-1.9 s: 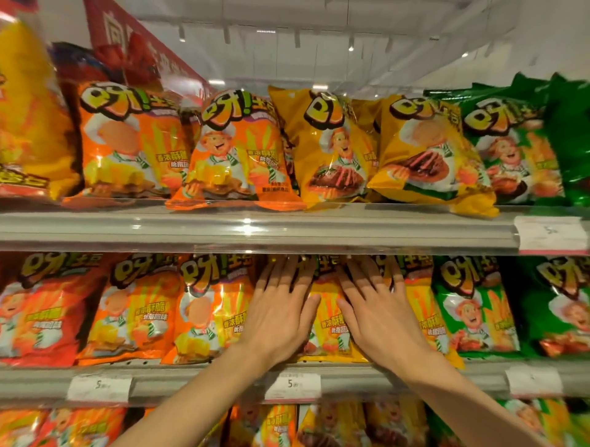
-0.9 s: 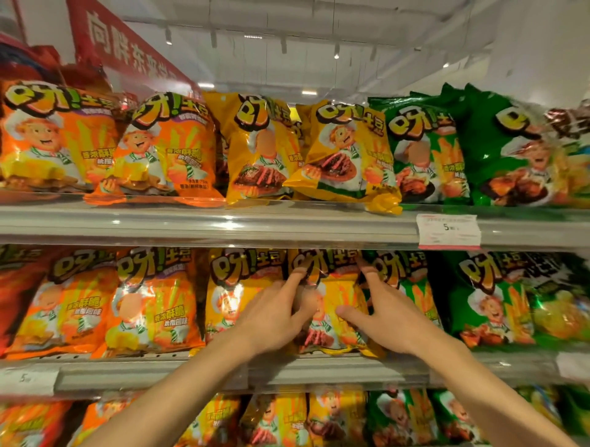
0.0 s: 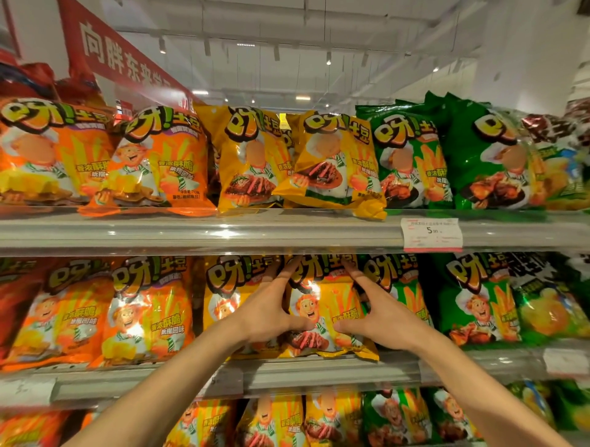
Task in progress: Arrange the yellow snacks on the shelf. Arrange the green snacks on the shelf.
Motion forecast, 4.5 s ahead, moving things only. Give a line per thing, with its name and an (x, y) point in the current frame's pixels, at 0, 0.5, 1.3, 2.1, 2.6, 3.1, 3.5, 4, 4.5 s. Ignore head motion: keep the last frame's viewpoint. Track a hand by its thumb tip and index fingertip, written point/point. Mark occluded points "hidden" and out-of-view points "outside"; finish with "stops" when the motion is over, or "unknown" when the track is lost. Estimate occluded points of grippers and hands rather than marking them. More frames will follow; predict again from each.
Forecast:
yellow potato stick bag: (327, 309) (322, 305) (314, 306) stops
green and white corn snack bag: (546, 300) (546, 300) (546, 300) (546, 300) (546, 300) (546, 300) (546, 300) (533, 300) (558, 297)
left hand: (318, 324)/(296, 255) (268, 290)/(261, 262) (254, 289)/(254, 272) (418, 286)/(405, 263) (418, 281)/(401, 257) (419, 283)/(404, 256) (424, 286)/(407, 262) (552, 307)/(547, 287) (575, 310)/(552, 275)
right hand: (332, 325)/(347, 261) (291, 298)/(306, 278) (293, 289)/(307, 275) (467, 283)/(469, 256) (457, 282)/(458, 260) (465, 283)/(466, 261) (476, 286)/(476, 255) (560, 297)/(567, 282) (565, 287)/(568, 274)

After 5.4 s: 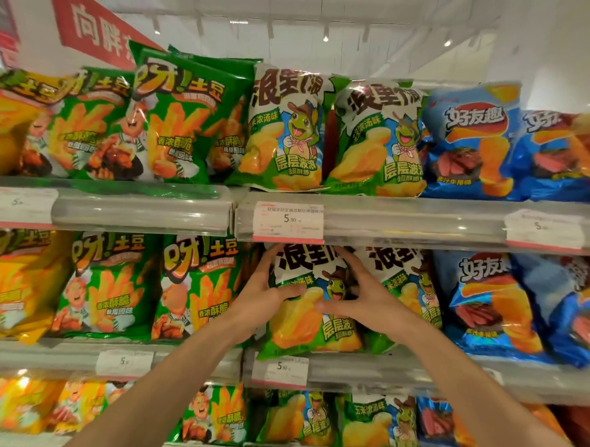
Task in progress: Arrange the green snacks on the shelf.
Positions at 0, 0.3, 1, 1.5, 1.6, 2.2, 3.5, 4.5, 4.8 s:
green and white corn snack bag: (401, 295) (401, 295) (401, 295) (401, 295) (401, 295) (396, 296) (400, 309) (391, 302) (387, 300)
left hand: (303, 292)/(287, 243) (299, 293)/(287, 236) (284, 272)/(285, 241) (296, 295)/(299, 265) (297, 298)/(298, 265) (380, 289)/(374, 250) (404, 315)/(379, 244) (324, 287)/(316, 257) (325, 287)/(315, 255)
right hand: (313, 310)/(332, 244) (312, 302)/(339, 242) (313, 293)/(325, 254) (331, 309)/(326, 277) (335, 314)/(328, 277) (410, 285)/(422, 252) (422, 323)/(425, 251) (360, 292)/(375, 261) (357, 291)/(372, 261)

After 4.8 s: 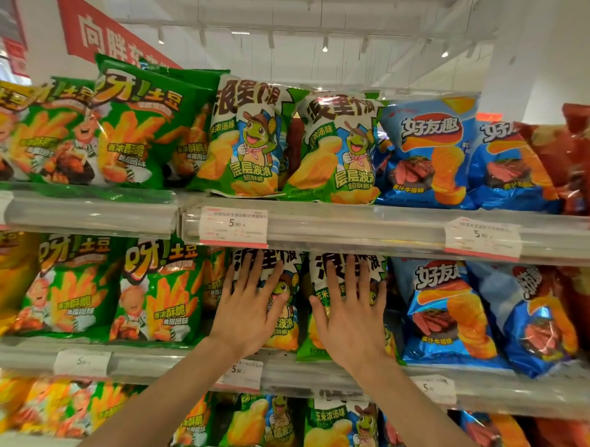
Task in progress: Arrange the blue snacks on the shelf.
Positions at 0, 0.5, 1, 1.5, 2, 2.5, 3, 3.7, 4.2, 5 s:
blue potato chip bag: (445, 312) (445, 312) (446, 312) (447, 316) (451, 319) (454, 321) (461, 321) (470, 317) (472, 318) (463, 315)
left hand: (284, 291)/(278, 260) (288, 287)/(283, 261) (423, 319)/(424, 284) (441, 304)/(425, 266) (443, 303)/(426, 260) (447, 317)/(427, 265) (460, 324)/(429, 263) (446, 302)/(446, 256) (394, 289)/(385, 267) (381, 289)/(368, 263)
right hand: (315, 296)/(334, 266) (336, 285)/(355, 253) (464, 309)/(476, 276) (476, 310)/(480, 266) (467, 322)/(461, 265) (470, 325)/(460, 264) (474, 329)/(460, 263) (468, 324)/(463, 258) (446, 309)/(446, 268) (417, 303)/(418, 272)

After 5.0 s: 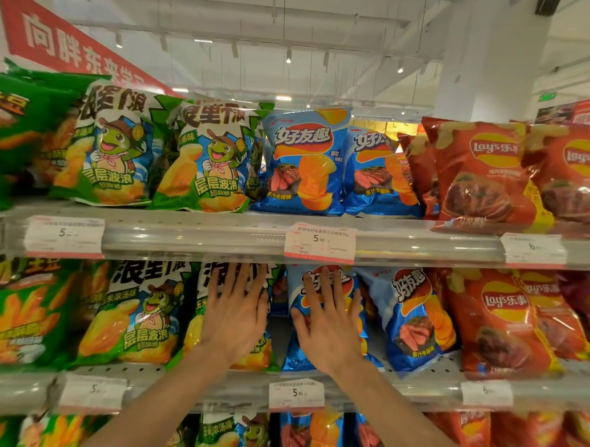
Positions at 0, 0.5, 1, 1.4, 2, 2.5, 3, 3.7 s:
left hand: (262, 295)/(259, 270) (334, 311)/(338, 299) (394, 319)/(380, 275) (408, 316)/(379, 262) (399, 320)/(386, 265) (407, 337)/(388, 264) (412, 341)/(380, 260) (352, 308)/(341, 275)
right hand: (294, 308)/(306, 277) (401, 285)/(426, 272) (398, 291)/(420, 270) (412, 286)/(412, 274) (418, 332)/(418, 273) (421, 340)/(422, 272) (422, 335)/(422, 271) (388, 308)/(400, 276)

